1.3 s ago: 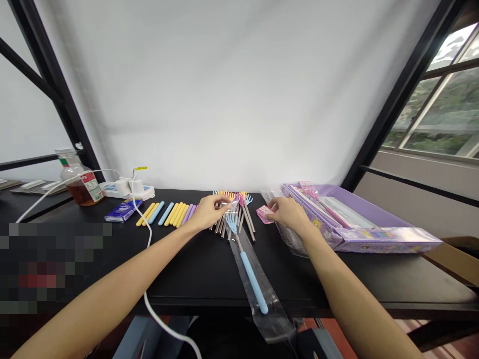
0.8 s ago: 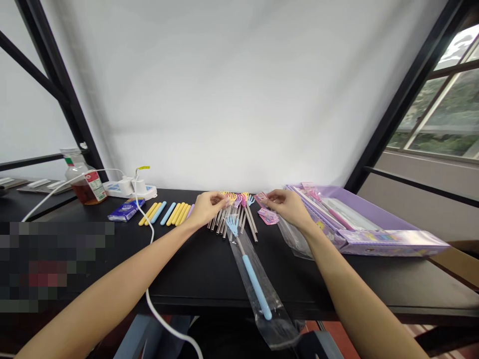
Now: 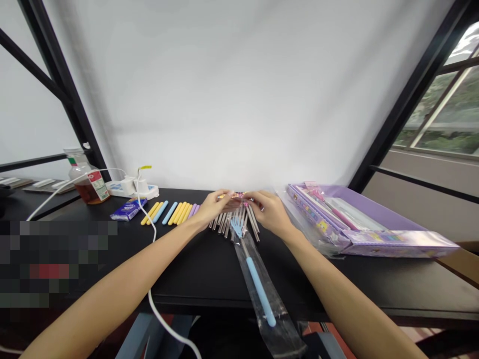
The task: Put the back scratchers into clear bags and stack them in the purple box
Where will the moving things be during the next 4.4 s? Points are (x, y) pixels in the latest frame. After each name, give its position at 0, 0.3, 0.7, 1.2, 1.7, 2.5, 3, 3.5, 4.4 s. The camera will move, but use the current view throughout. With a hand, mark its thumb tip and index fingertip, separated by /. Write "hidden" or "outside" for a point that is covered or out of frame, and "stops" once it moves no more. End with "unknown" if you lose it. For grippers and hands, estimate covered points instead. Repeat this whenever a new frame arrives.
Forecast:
blue back scratcher in a clear bag: (254, 273) (254, 273) (254, 274) (255, 274) (256, 275) (254, 275) (252, 273) (248, 265) (253, 228)
small pink label card: (239, 200) (239, 202) (239, 202) (240, 202) (239, 204) (237, 207) (233, 207) (231, 206) (216, 183)
left hand: (238, 191)/(238, 196) (239, 193)/(238, 195) (241, 195)/(239, 194) (245, 206)/(241, 194) (242, 203)/(238, 192) (238, 204)/(233, 198) (238, 209)/(235, 200) (238, 216)/(235, 200) (228, 190)/(220, 179)
right hand: (249, 200)/(242, 198) (250, 200)/(243, 198) (250, 201)/(242, 199) (247, 203)/(241, 200) (244, 206)/(242, 203) (245, 212)/(243, 212) (244, 211)/(248, 208) (237, 232)/(250, 221) (237, 221)/(246, 227)

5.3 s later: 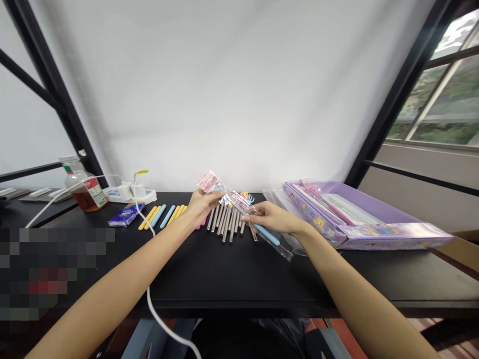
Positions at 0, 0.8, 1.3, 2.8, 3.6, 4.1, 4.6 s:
blue back scratcher in a clear bag: (249, 216) (334, 208) hidden hidden hidden hidden hidden
small pink label card: (208, 182) (304, 182) (300, 180) stops
telescopic metal back scratcher with yellow claw: hidden hidden hidden (252, 197) (242, 197) (250, 192) (267, 183)
yellow handle grip: hidden hidden hidden hidden (182, 224) (186, 210) (221, 201)
left hand: (228, 191)/(219, 187) (322, 214)/(317, 202) (259, 192)/(257, 196) (200, 209)/(200, 209) (184, 216)/(190, 208) (195, 208)/(198, 198) (230, 202)/(238, 198)
right hand: (242, 220)/(254, 230) (319, 203)/(320, 197) (291, 179)/(291, 182) (243, 196)/(247, 197) (243, 187)/(238, 197) (251, 181)/(246, 190) (276, 168)/(271, 180)

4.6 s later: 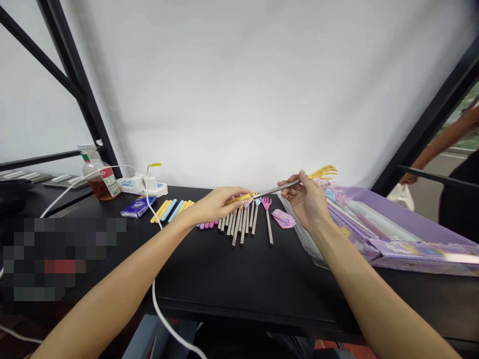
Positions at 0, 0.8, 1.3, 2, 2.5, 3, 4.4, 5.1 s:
telescopic metal back scratcher with yellow claw: (288, 184) (287, 188) (276, 193) (271, 201) (267, 203) (264, 205) (289, 184) (285, 183)
yellow handle grip: (236, 200) (237, 201) (228, 199) (230, 200) (232, 204) (234, 205) (186, 186) (181, 185)
left hand: (246, 202)/(255, 198) (246, 203)/(249, 199) (223, 167)/(239, 181) (241, 203)/(241, 205) (242, 205)/(234, 211) (244, 208)/(235, 213) (207, 187)/(206, 189) (227, 187)/(237, 188)
right hand: (299, 169)/(293, 181) (288, 176)/(294, 195) (276, 182)/(273, 202) (278, 202)/(278, 205) (269, 203)/(266, 207) (264, 206)/(262, 212) (357, 176)/(345, 180) (361, 169)/(347, 181)

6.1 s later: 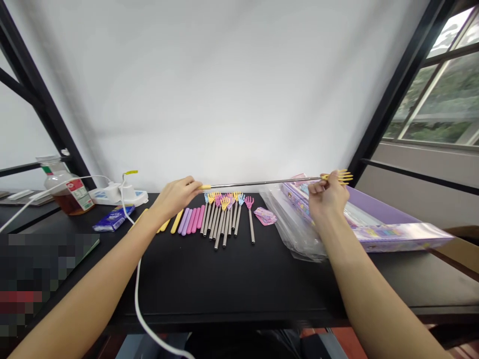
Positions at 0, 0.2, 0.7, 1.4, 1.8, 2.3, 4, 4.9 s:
telescopic metal back scratcher with yellow claw: (277, 182) (266, 184) (251, 188) (250, 191) (247, 193) (244, 186) (242, 192) (231, 187)
yellow handle grip: (193, 188) (220, 193) (211, 195) (198, 198) (208, 210) (223, 229) (221, 235) (240, 229)
clear plastic bag: hidden hidden hidden hidden hidden hidden (293, 222) (252, 230)
left hand: (201, 189)/(201, 188) (223, 194)/(220, 195) (217, 193)/(219, 196) (231, 195)/(229, 199) (238, 201)/(235, 198) (245, 201)/(241, 208) (246, 203)/(241, 206) (238, 192)/(242, 199)
right hand: (340, 162)/(330, 176) (282, 171)/(286, 182) (262, 179)/(269, 184) (256, 186)/(262, 194) (258, 184)/(261, 194) (272, 179)/(267, 174) unknown

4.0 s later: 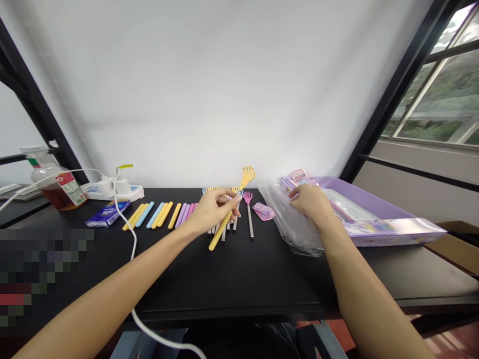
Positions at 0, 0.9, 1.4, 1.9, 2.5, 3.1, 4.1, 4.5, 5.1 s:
telescopic metal back scratcher with yellow claw: (242, 187) (231, 182) (234, 185) (239, 207) (242, 208) (243, 210) (240, 204) (240, 209) (241, 201)
yellow handle grip: (220, 230) (240, 224) (261, 201) (274, 213) (276, 214) (275, 213) (272, 212) (273, 215) (271, 206)
clear plastic bag: (293, 217) (252, 226) (197, 182) (187, 199) (191, 198) (191, 199) (189, 196) (189, 196) (184, 199)
left hand: (246, 198)/(241, 202) (239, 187)/(242, 194) (220, 184)/(215, 177) (220, 193)/(218, 186) (227, 192)/(221, 193) (231, 194)/(221, 203) (226, 186)/(217, 191) (224, 186)/(218, 186) (226, 189)/(221, 191)

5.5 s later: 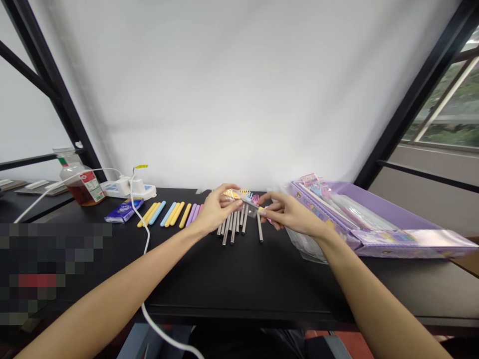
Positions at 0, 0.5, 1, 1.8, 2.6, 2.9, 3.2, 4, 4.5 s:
telescopic metal back scratcher with yellow claw: (243, 199) (219, 185) (221, 170) (221, 168) (224, 179) (222, 179) (221, 178) (231, 218) (243, 248)
yellow handle grip: (267, 213) (250, 203) (243, 199) (236, 199) (242, 207) (239, 205) (241, 204) (255, 262) (268, 310)
clear plastic bag: (225, 197) (217, 188) (228, 182) (226, 180) (234, 194) (233, 196) (230, 190) (249, 253) (259, 288)
left hand: (246, 202)/(241, 191) (229, 194)/(230, 185) (252, 210)/(256, 204) (247, 204)/(241, 184) (247, 205)/(244, 195) (242, 199)/(239, 190) (247, 205)/(239, 194) (237, 204)/(233, 194) (241, 218)/(242, 207)
right hand: (259, 212)/(259, 208) (265, 217)/(257, 206) (252, 215)/(268, 209) (256, 225)/(249, 215) (256, 217)/(254, 214) (263, 233)/(249, 220) (252, 221)/(260, 220) (262, 221)/(273, 226) (277, 216)/(276, 212)

